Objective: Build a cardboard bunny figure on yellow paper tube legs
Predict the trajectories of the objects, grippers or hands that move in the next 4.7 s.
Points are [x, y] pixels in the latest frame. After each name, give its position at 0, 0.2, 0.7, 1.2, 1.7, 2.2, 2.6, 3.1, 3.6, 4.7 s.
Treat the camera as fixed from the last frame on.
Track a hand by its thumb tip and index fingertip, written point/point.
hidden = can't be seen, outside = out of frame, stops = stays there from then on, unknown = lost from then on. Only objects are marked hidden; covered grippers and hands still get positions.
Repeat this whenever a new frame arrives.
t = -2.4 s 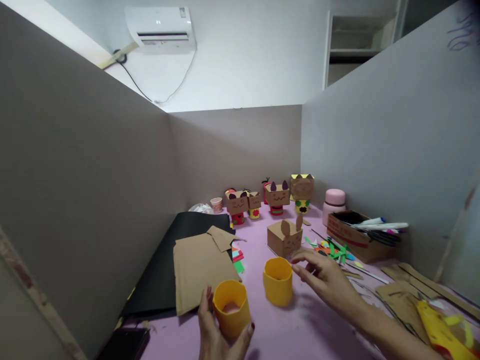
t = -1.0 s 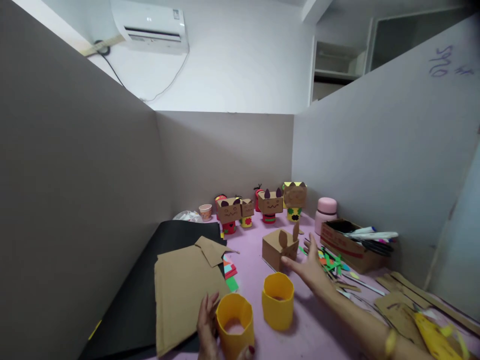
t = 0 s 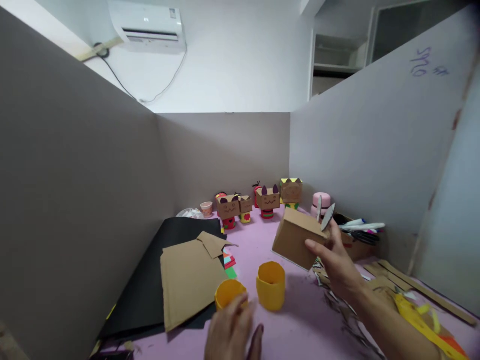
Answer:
yellow paper tube: [230, 298] [230, 298] [230, 298] [230, 298] [231, 297] [239, 288] [247, 246] [249, 254] [259, 253] [264, 254]
yellow paper tube: [271, 285] [270, 275] [289, 261] [292, 266] stops
cardboard bunny head: [300, 238] [305, 231] [312, 221] [296, 233] [292, 242] [288, 240] [289, 240] [291, 237] [298, 232] [306, 226]
left hand: [249, 320]/[254, 296] [276, 296]/[275, 272] [279, 259]/[283, 260] [263, 273]/[267, 255] [241, 298]/[210, 271] [250, 291]/[214, 262] [258, 249]/[229, 227] [255, 256]/[229, 238] [264, 257]/[244, 235] [254, 256]/[260, 258]
right hand: [306, 236]/[326, 211] [316, 228]/[333, 204] [316, 224]/[337, 198] [299, 238]/[317, 207] [297, 250]/[309, 213] [293, 249]/[305, 213] [294, 252]/[307, 214] [295, 238]/[312, 212] [303, 230]/[318, 212] [313, 221]/[321, 205]

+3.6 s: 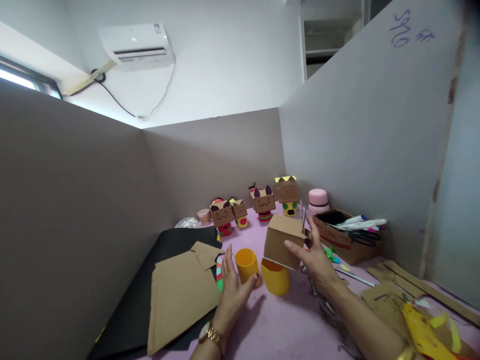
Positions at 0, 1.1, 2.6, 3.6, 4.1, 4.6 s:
yellow paper tube: [247, 266] [251, 267] [255, 270] [251, 244] [249, 246] [249, 249]
yellow paper tube: [276, 277] [276, 277] [276, 277] [266, 251] [268, 256] [268, 256]
cardboard bunny head: [285, 241] [290, 234] [290, 235] [300, 229] [298, 232] hidden
left hand: [251, 270]/[232, 247] [240, 270]/[248, 272] [257, 276]/[261, 260] [252, 245]/[258, 244] [243, 250]/[247, 239] [232, 327]/[237, 307]
right hand: [286, 240]/[308, 216] [294, 231]/[308, 209] [292, 231]/[307, 209] [302, 223]/[318, 206] [298, 226]/[315, 209] unknown

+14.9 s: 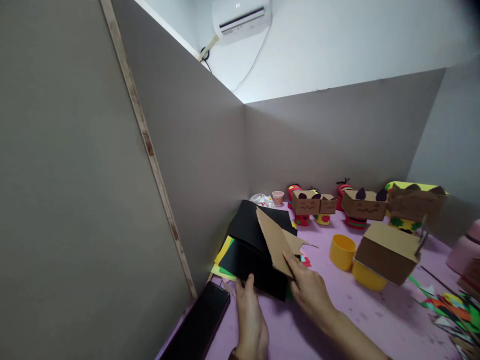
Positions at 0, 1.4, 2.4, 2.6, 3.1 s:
black paper sheets: [253, 245] [253, 244] [252, 223] [256, 217] [256, 218]
yellow paper sheet: [223, 253] [223, 253] [223, 253] [223, 253] [253, 253]
right hand: [300, 280]/[284, 253] [292, 277]/[280, 255] [288, 280]/[276, 253] [291, 274]/[281, 248] [292, 275]/[281, 250]

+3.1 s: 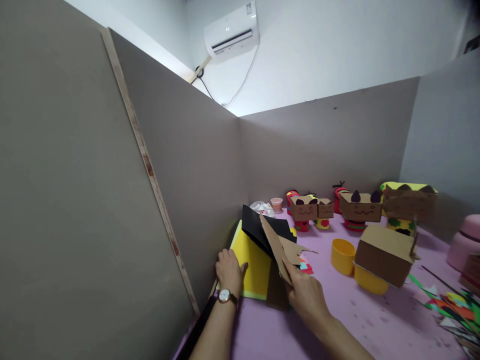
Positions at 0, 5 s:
brown cardboard sheets: [279, 249] [277, 271]
black paper sheets: [256, 228] [255, 242]
yellow paper sheet: [253, 264] outside
left hand: [244, 262]/[233, 258] outside
right hand: [296, 285]/[283, 260] outside

